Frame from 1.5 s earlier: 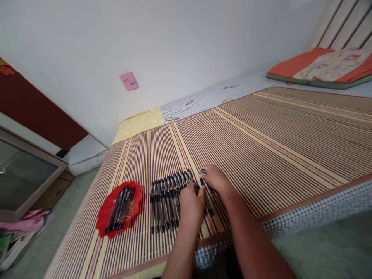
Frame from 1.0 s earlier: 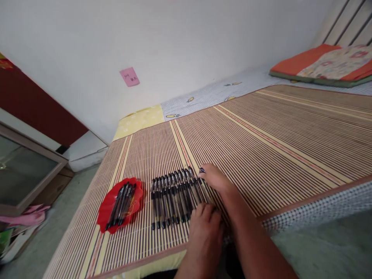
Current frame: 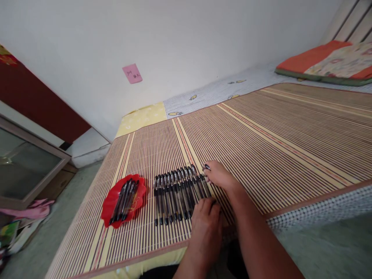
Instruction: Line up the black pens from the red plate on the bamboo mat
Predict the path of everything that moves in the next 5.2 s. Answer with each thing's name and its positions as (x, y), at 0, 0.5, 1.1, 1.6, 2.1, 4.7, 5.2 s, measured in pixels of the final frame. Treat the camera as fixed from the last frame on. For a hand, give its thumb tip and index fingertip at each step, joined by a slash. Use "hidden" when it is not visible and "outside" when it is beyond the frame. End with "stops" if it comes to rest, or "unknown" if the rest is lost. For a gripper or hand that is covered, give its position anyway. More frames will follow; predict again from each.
pen cap: (207, 167) (206, 169) (198, 160) (181, 175) (199, 162) hidden hidden
left hand: (218, 213)/(224, 208) (221, 213)/(225, 208) (202, 199)/(206, 195) (183, 187)/(183, 183) (164, 192)/(169, 194) unknown
right hand: (206, 171)/(202, 172) (206, 172)/(203, 176) (199, 158)/(194, 160) (183, 171)/(177, 171) (200, 162)/(198, 160) unknown

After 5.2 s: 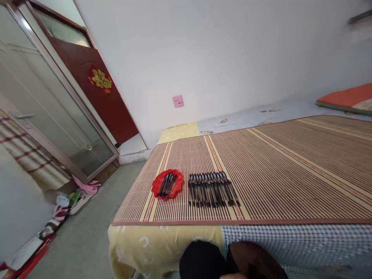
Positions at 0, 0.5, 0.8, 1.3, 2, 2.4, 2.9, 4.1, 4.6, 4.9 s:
black pen: hidden hidden hidden (163, 180) (241, 251) (249, 270) (243, 274) (231, 194) (223, 172) (221, 178)
pen cap: hidden hidden hidden hidden (244, 237) (256, 249) (327, 220) (244, 177) (235, 164) (230, 165)

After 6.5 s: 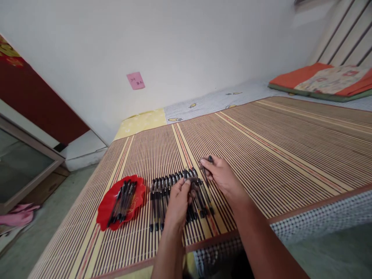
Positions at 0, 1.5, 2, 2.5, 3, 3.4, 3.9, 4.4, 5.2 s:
black pen: (190, 186) (210, 197) stops
pen cap: (210, 160) (208, 172) (208, 174) (210, 169) (195, 174) (190, 183) (201, 165) (203, 167) (211, 162)
left hand: (193, 178)/(193, 185) (209, 202)/(214, 196) (210, 203)/(214, 196) (206, 194)/(210, 188) (190, 180)/(191, 175) (182, 180)/(183, 179) (168, 176)/(169, 173) (169, 177)/(170, 177) (166, 177)/(167, 178)
right hand: (198, 160)/(201, 164) (205, 175)/(205, 175) (206, 176)/(206, 176) (206, 172)/(205, 175) (197, 173)/(191, 170) (189, 180)/(188, 180) (202, 168)/(205, 169) (200, 170)/(203, 172) (209, 163)/(208, 165)

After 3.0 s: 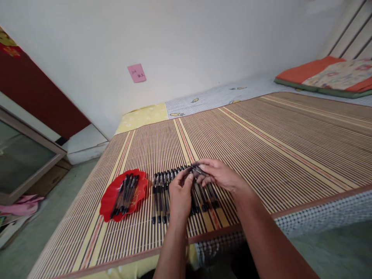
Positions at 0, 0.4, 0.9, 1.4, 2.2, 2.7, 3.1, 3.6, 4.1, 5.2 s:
pen cap: (198, 168) (193, 177) (203, 160) (205, 162) (214, 157) (211, 168) (209, 169) (209, 168) hidden hidden
left hand: (193, 174)/(193, 169) (185, 174)/(186, 173) (171, 170)/(171, 168) (172, 171)/(172, 171) (168, 171)/(169, 172) (170, 171)/(170, 176) (169, 171)/(169, 175) (162, 170)/(163, 178) (205, 250)/(211, 251) (172, 169)/(167, 167)
right hand: (199, 167)/(194, 164) (191, 174)/(190, 174) (204, 163)/(208, 164) (202, 165)/(205, 167) (211, 158)/(210, 160) (212, 172)/(210, 174) (210, 174)/(208, 175) (208, 170)/(209, 174) (214, 149)/(214, 150) (205, 149)/(201, 151)

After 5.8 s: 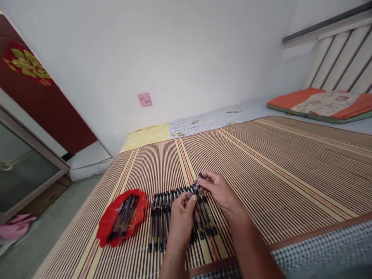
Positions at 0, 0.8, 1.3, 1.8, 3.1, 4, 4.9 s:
black pen: (194, 194) (191, 195) (194, 203) (191, 196) (181, 201) (187, 199) (201, 209)
pen cap: (198, 181) (199, 182) (203, 181) (202, 182) (232, 168) (211, 172) (217, 186)
pen refill: hidden hidden hidden hidden (215, 180) (200, 183) (224, 207)
left hand: (198, 194)/(197, 203) (199, 195)/(193, 198) (197, 192)/(199, 200) (199, 194)/(195, 200) (197, 198)/(193, 206) (200, 196)/(195, 200) (206, 197)/(205, 197)
right hand: (195, 179)/(199, 182) (193, 182)/(196, 186) (194, 183)/(196, 186) (194, 185)/(195, 186) (219, 165)/(221, 167) (202, 174)/(200, 173) (213, 190)/(215, 193)

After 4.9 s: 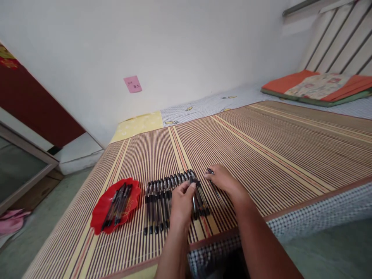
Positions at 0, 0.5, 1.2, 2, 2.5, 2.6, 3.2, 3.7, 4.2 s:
black pen: (194, 194) (202, 189) (206, 191) stops
left hand: (199, 182)/(198, 182) (202, 183)/(202, 180) (211, 206)/(216, 203) (216, 209)/(217, 204) (216, 208)/(218, 204) (216, 209)/(218, 205) (217, 209)/(219, 208) (218, 210)/(219, 209) (218, 209)/(220, 206)
right hand: (206, 175)/(208, 178) (207, 179)/(206, 179) (205, 178)/(204, 179) (206, 176)/(201, 177) (205, 177)/(202, 179) (205, 177)/(202, 179) (204, 177)/(202, 178) (204, 173)/(201, 174) (203, 170)/(199, 170)

